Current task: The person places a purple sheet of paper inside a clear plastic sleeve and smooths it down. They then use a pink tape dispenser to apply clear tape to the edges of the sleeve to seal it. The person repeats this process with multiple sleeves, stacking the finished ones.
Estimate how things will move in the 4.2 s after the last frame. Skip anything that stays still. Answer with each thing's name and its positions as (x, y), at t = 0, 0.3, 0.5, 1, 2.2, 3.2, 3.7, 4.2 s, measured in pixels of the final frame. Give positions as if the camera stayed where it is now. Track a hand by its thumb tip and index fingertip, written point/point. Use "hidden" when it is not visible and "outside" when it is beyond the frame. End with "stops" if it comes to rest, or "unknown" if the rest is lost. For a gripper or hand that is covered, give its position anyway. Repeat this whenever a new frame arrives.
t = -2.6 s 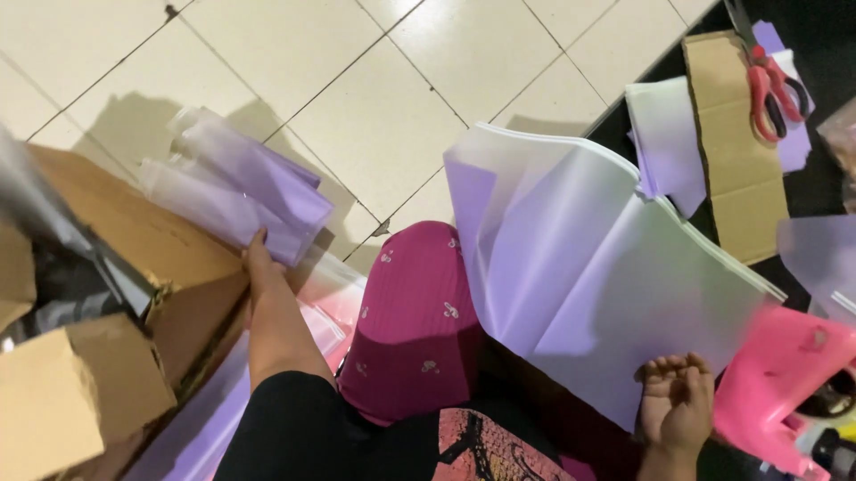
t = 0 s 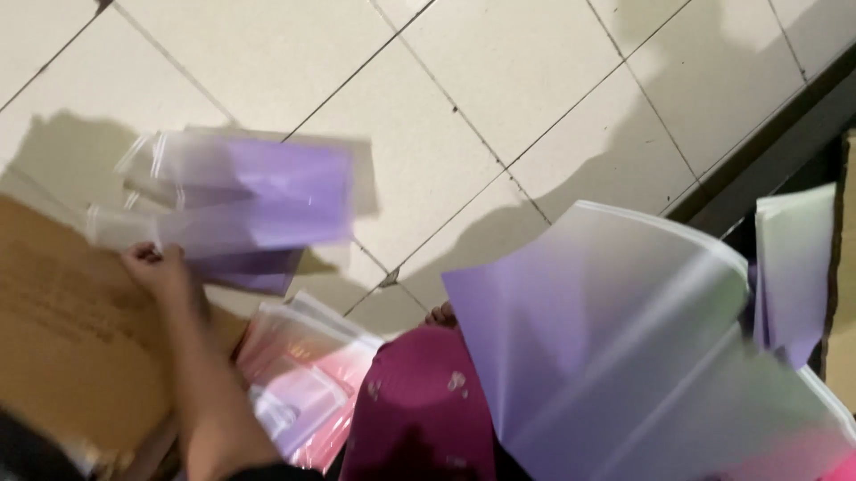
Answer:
bundle of folded purple wrapping sheets: (234, 203) (239, 216) (244, 230) hidden outside hidden hidden hidden
large translucent purple gradient sheet: (642, 361) (642, 361) (642, 361) (642, 361) (642, 361) (642, 361) (600, 354) (582, 366)
left hand: (182, 247)/(151, 238) (247, 207)/(194, 274) (243, 228)/(210, 287) unknown

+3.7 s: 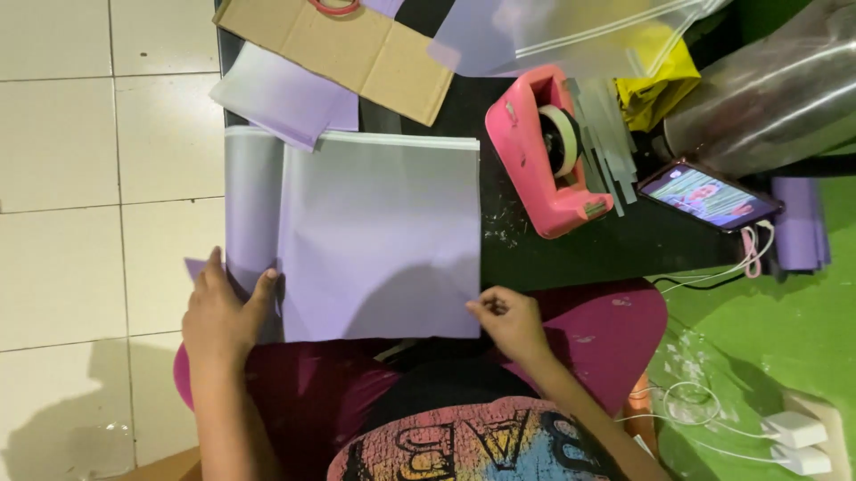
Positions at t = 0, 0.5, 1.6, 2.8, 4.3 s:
large translucent purple gradient sheet: (350, 238) (349, 257) (329, 235) (319, 234) (314, 226)
left hand: (273, 272)/(216, 254) (235, 254)/(169, 248) (429, 247)/(423, 212) (421, 238)/(419, 187) (416, 238)/(413, 187)
right hand: (468, 306)/(475, 304) (536, 298)/(535, 301) (521, 238)/(525, 237) (430, 253)/(426, 221) (608, 200)/(606, 206)

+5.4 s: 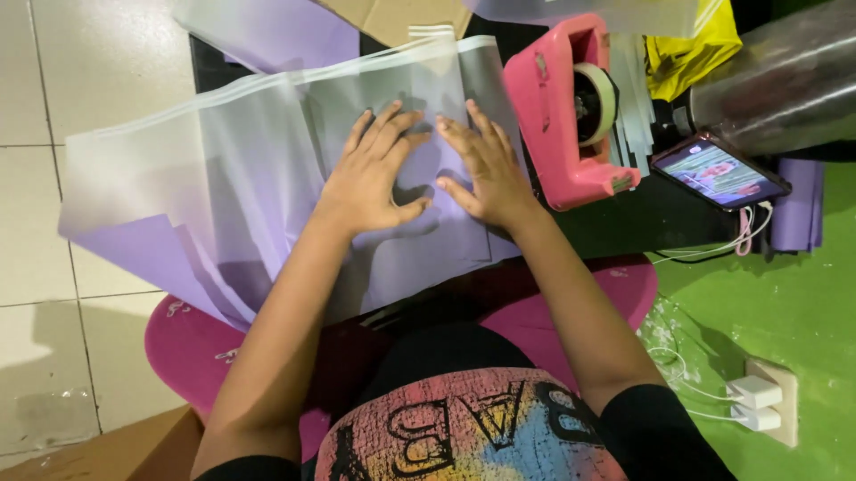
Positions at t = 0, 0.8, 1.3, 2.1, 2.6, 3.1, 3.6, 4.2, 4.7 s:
large translucent purple gradient sheet: (308, 187) (299, 183) (287, 181) (288, 188) (307, 193) (309, 191) (305, 184) (288, 187) (290, 192)
left hand: (428, 208)/(428, 139) (435, 207)/(425, 130) stops
right hand: (436, 183)/(438, 126) (446, 155)/(458, 117) (421, 164)/(442, 147) (424, 197)/(440, 194) (623, 162)/(633, 157) (626, 191)/(629, 192) (619, 199)/(620, 207) (572, 249)/(559, 239) (437, 169)/(442, 151)

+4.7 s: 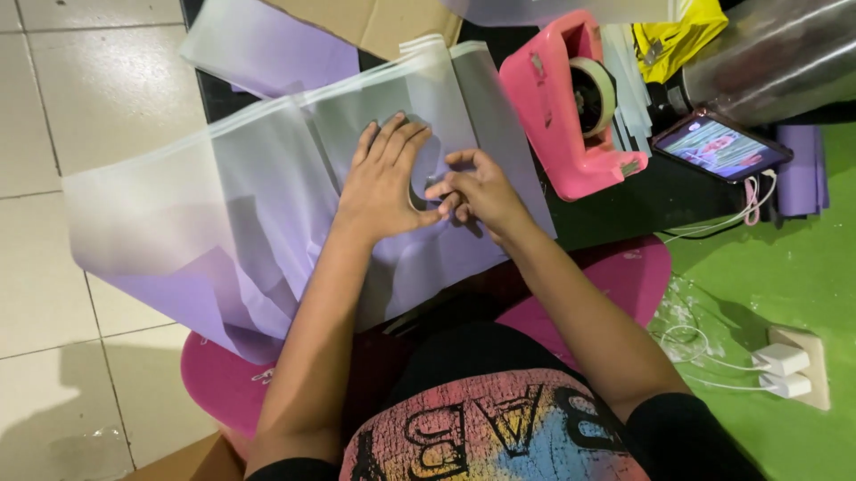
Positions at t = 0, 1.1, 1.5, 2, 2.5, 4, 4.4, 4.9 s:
large translucent purple gradient sheet: (308, 214) (318, 216) (397, 186) (433, 184) (453, 177) (429, 180) (432, 177) (455, 170)
left hand: (443, 220)/(429, 134) (452, 221)/(430, 138) (430, 252)/(407, 195) (318, 239)/(272, 219) (313, 236)/(289, 230) (426, 228)/(408, 168) (421, 240)/(406, 176) (416, 233)/(390, 168)
right hand: (447, 177)/(448, 158) (472, 184)/(489, 170) (600, 173)/(627, 159) (426, 268)/(420, 222) (430, 269)/(419, 222) (461, 231)/(461, 222) (458, 230)/(457, 221) (512, 195)/(517, 183)

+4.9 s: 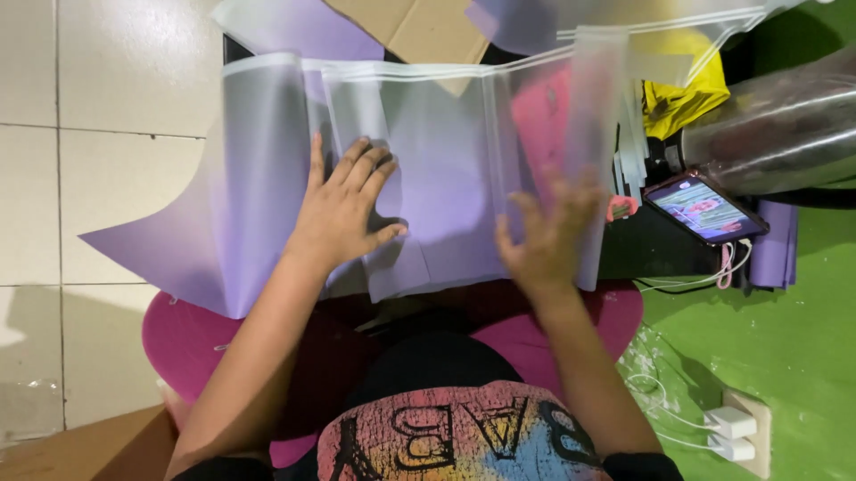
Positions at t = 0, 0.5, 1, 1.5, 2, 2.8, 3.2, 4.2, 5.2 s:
large translucent purple gradient sheet: (455, 180) (400, 180) (401, 181) (404, 180) stops
left hand: (406, 234)/(393, 166) (351, 243)/(326, 177) (362, 240)/(336, 164) (365, 233)/(333, 156) (368, 234)/(338, 157) (370, 232)/(336, 154) (373, 231)/(332, 153) (364, 237)/(336, 155) (366, 235)/(336, 157)
right hand: (505, 215)/(512, 204) (416, 257)/(410, 228) (422, 261)/(414, 225) (421, 261)/(413, 226) (436, 260)/(431, 231) (621, 197)/(620, 196) (629, 239)/(629, 247) (376, 191)/(382, 171) (365, 212)/(356, 190)

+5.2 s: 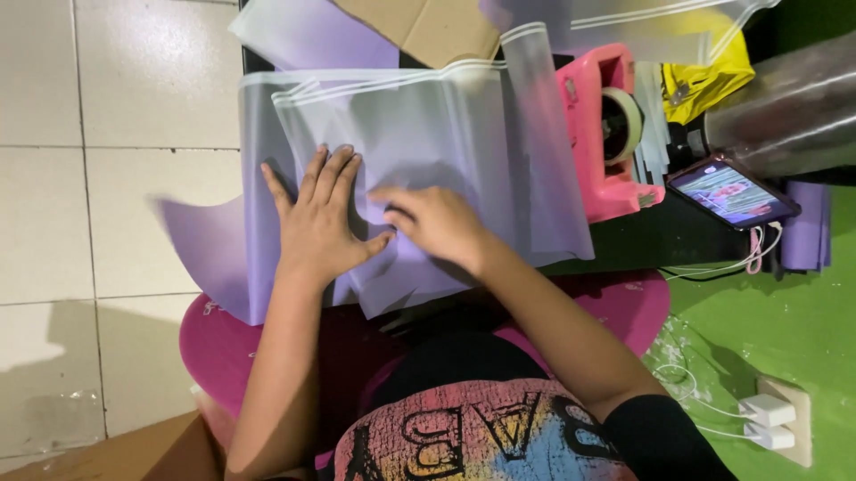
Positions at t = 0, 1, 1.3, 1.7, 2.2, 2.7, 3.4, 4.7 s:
large translucent purple gradient sheet: (431, 180) (419, 182) (420, 178) (429, 179) (422, 179) (402, 182) stops
left hand: (391, 236)/(357, 160) (342, 270)/(283, 243) (411, 257)/(396, 231) (424, 256)/(417, 226) (425, 249)/(417, 220) (424, 250)/(417, 222) (419, 251)/(414, 229) (423, 258)/(416, 202)
right hand: (388, 213)/(378, 192) (424, 285)/(413, 244) (450, 258)/(432, 237) (439, 256)/(447, 249) (531, 238)/(563, 225) (445, 269)/(455, 269) (435, 250)/(422, 224) (440, 264)/(422, 201)

